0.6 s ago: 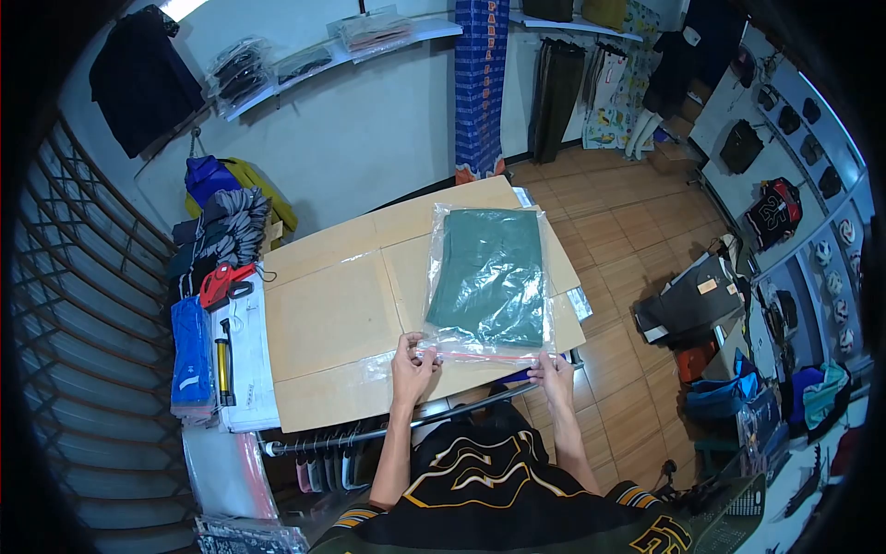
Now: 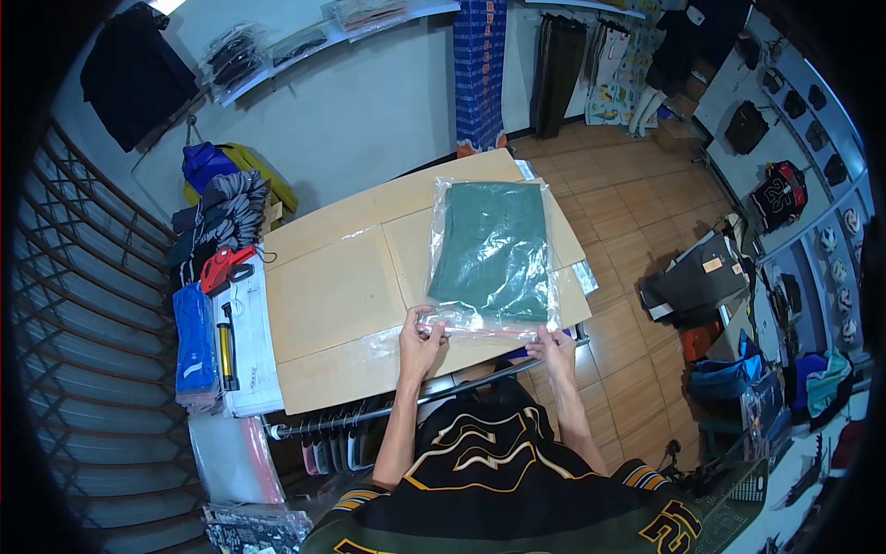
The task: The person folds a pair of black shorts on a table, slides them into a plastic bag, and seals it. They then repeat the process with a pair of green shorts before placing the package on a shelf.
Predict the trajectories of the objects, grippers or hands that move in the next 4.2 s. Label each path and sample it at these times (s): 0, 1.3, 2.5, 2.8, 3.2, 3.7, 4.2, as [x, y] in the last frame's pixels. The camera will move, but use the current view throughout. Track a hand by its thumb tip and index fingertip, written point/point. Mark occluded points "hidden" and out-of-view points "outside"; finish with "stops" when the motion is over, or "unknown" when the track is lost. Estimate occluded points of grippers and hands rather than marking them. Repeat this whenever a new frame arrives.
green shorts in a clear plastic zip bag: [491, 256] [494, 254] [495, 253] [496, 254] [499, 253] [497, 253] [563, 270]
left hand: [442, 323]/[432, 311] [454, 323]/[447, 311] [474, 325]/[463, 313] [477, 327]/[467, 315] [464, 324]/[451, 314] [436, 315]/[415, 301] [516, 282]/[489, 279]
right hand: [541, 324]/[535, 332] [530, 326]/[525, 332] [512, 324]/[507, 332] [511, 325]/[505, 330] [529, 324]/[524, 329] [555, 296]/[561, 294] [604, 299]/[597, 286]

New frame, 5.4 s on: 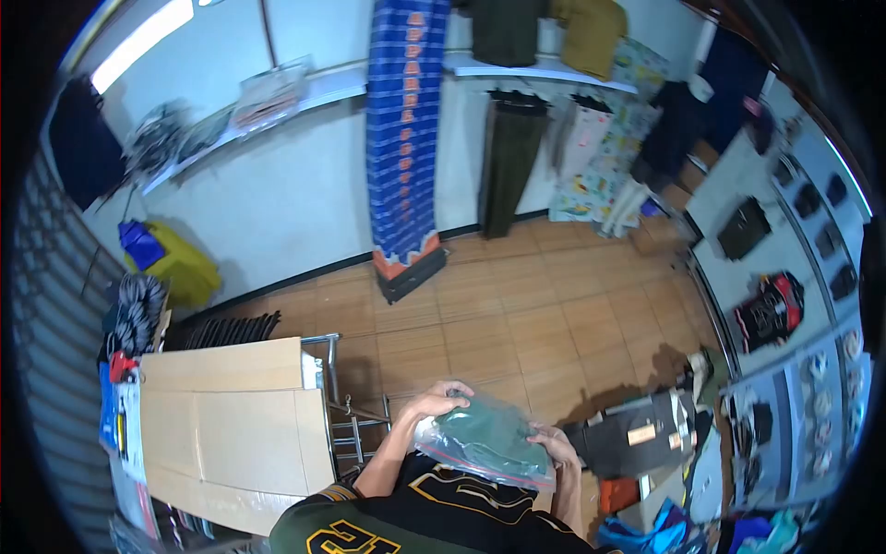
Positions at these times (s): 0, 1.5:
green shorts in a clear plastic zip bag: [485, 438] [249, 145]
left hand: [467, 405]/[471, 397] [230, 167]/[221, 153]
right hand: [525, 439]/[528, 421] [272, 134]/[265, 126]

